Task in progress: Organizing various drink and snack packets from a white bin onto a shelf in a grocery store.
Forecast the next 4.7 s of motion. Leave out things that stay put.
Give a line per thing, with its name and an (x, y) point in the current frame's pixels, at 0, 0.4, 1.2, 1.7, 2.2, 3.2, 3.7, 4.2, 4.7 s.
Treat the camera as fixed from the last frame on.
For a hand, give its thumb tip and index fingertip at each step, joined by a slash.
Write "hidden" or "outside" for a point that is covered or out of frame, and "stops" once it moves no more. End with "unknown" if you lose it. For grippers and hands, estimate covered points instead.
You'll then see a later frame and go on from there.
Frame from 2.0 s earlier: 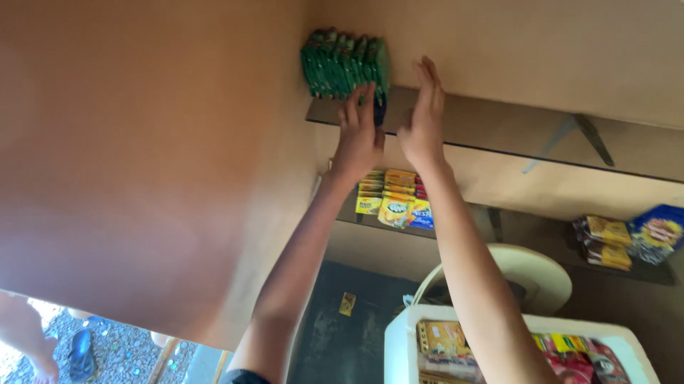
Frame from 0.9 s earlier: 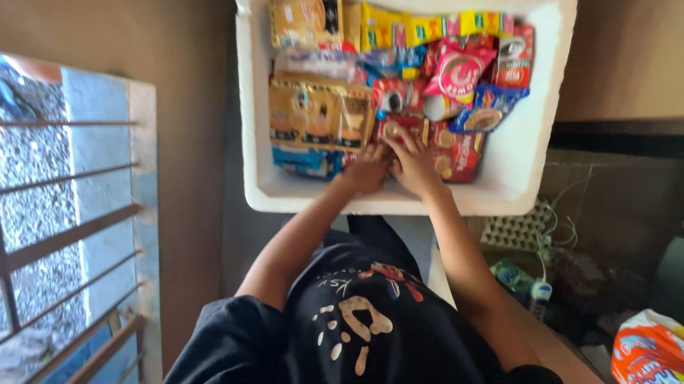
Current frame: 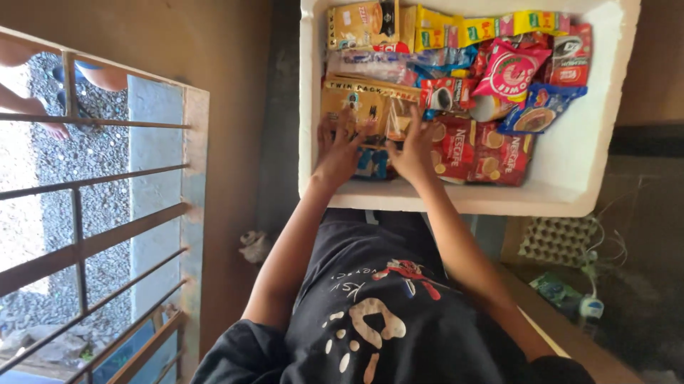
gold twin-pack coffee sachet strip: (369, 111) (363, 115) (500, 85) (614, 58) (595, 58) outside hidden hidden hidden
left hand: (358, 152)/(372, 123) (358, 157)/(367, 130) (472, 115)/(471, 98) (573, 132)/(613, 67) (579, 95)/(567, 74) outside unknown
right hand: (386, 147)/(410, 110) (382, 137)/(398, 151) (478, 121)/(463, 116) (564, 100)/(579, 64) (594, 77)/(613, 52) outside unknown

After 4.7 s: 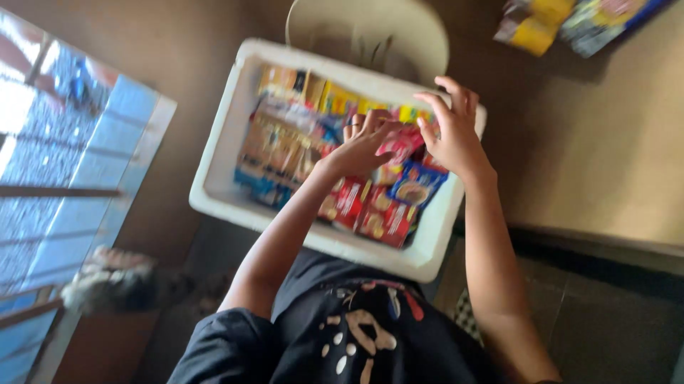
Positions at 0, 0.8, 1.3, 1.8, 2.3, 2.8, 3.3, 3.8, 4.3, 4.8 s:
gold twin-pack coffee sachet strip: (278, 149) (258, 154) (287, 147) (375, 146) (373, 156) (359, 172) (373, 202) (370, 198) (364, 200) (352, 184)
gold twin-pack coffee sachet strip: hidden hidden hidden (417, 156) (390, 156) stops
left hand: (390, 159)/(403, 125) (285, 166)/(252, 142) (338, 168)/(320, 139) (368, 173)/(351, 142) (352, 156)/(337, 139) (359, 172)/(356, 153) (358, 174)/(361, 160) (385, 190)/(372, 155) (372, 182)/(372, 172) (375, 175)/(377, 163)
right hand: (422, 117)/(417, 91) (313, 202)/(309, 180) (386, 192)/(384, 186) (402, 207)/(401, 181) (402, 206)/(399, 188) (403, 191)/(402, 177) (412, 198)/(404, 179) (374, 205)/(397, 174) (361, 229)/(394, 168) (373, 207)/(401, 165)

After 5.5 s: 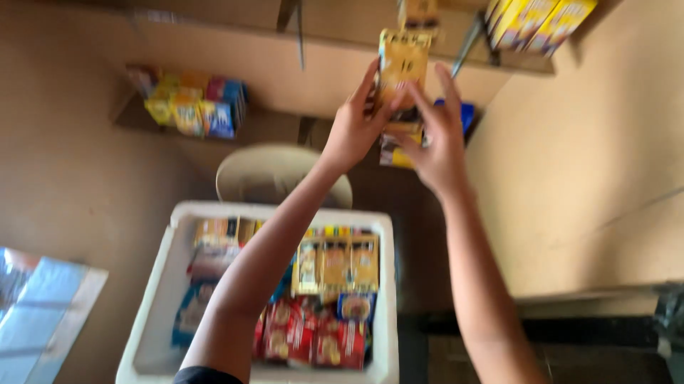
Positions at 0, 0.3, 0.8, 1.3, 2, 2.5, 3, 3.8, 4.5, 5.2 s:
gold twin-pack coffee sachet strip: (403, 69) outside outside hidden hidden hidden hidden hidden hidden hidden
gold twin-pack coffee sachet strip: (336, 265) (336, 265) (336, 265) (336, 265) (340, 268) (323, 292) (319, 272) (331, 266) outside outside
left hand: (391, 105)/(374, 59) (417, 5)/outside (414, 10)/outside (359, 236)/(360, 209) (311, 297)/(311, 290) (285, 276)/(297, 262) (301, 271)/(298, 259) (338, 278)/(338, 265) outside outside
right hand: (392, 131)/(412, 81) (418, 31)/outside (418, 26)/outside (384, 193)/(388, 174) (345, 291)/(340, 263) (359, 271)/(350, 256) (369, 277)/(360, 273) (352, 267)/(345, 253) (410, 19)/outside (423, 1)/outside

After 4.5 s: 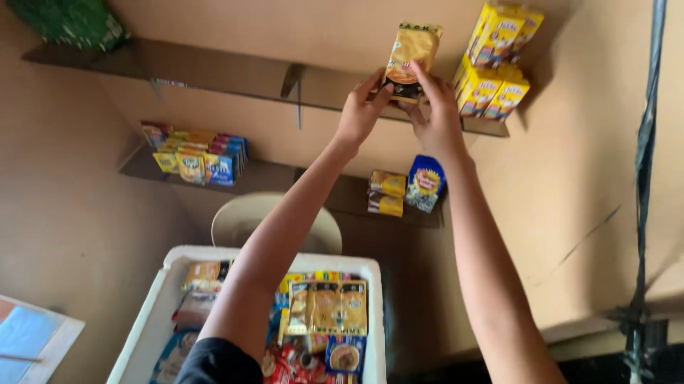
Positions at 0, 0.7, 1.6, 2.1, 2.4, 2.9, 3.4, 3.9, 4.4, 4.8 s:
gold twin-pack coffee sachet strip: (411, 62) (405, 61) (436, 66) hidden hidden hidden hidden hidden hidden hidden
gold twin-pack coffee sachet strip: (328, 307) (328, 307) (328, 307) (328, 307) (328, 307) (307, 277) (279, 275) (267, 286) (260, 282) (231, 281)
left hand: (391, 88)/(386, 68) (397, 61)/(400, 55) (438, 72)/(418, 55) (375, 212)/(380, 195) (314, 320)/(315, 302) (303, 313)/(298, 304) (308, 326)/(304, 310) (300, 308)/(301, 296) (292, 301)/(289, 290) (282, 291)/(300, 283)
right hand: (403, 106)/(413, 60) (412, 92)/(431, 54) (435, 124)/(437, 93) (397, 191)/(393, 172) (340, 279)/(334, 262) (325, 312)/(327, 284) (341, 298)/(334, 281) (340, 299)/(337, 286) (322, 309)/(324, 306) (294, 325)/(304, 297)

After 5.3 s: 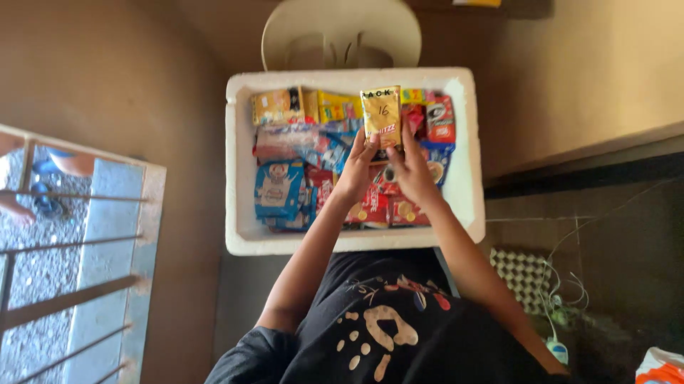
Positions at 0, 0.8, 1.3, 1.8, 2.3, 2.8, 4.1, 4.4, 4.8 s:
gold twin-pack coffee sachet strip: (382, 119) outside outside outside outside outside hidden hidden hidden
small red premium coffee sachet: (380, 186) (380, 186) (380, 186) (380, 186) (380, 186) (380, 186) (380, 186) (380, 186) (389, 155)
left hand: (373, 138)/(379, 126) outside outside outside outside outside (388, 169)/(384, 151) (391, 177)/(384, 154) (386, 171)/(384, 159)
right hand: (385, 152)/(403, 116) outside outside outside outside outside (421, 136)/(404, 122) (419, 137)/(400, 117) (413, 141)/(398, 125)

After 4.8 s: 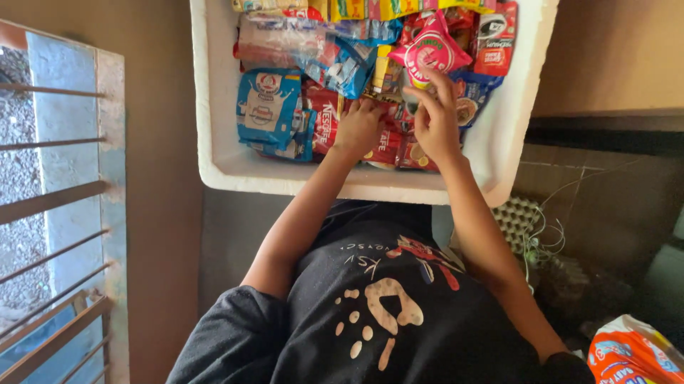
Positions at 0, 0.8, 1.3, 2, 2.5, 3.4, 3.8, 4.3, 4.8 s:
small red premium coffee sachet: (391, 113) (381, 117) (370, 107) (388, 95) (374, 84) outside outside outside outside
left hand: (382, 125)/(382, 109) (380, 86)/(371, 85) (360, 80)/(358, 95) (362, 74)/(349, 65) (362, 85)/(362, 67) outside outside outside outside
right hand: (424, 104)/(411, 82) (390, 126)/(394, 113) (386, 118)/(394, 110) (399, 109)/(408, 107) (387, 117)/(397, 98) outside outside outside outside

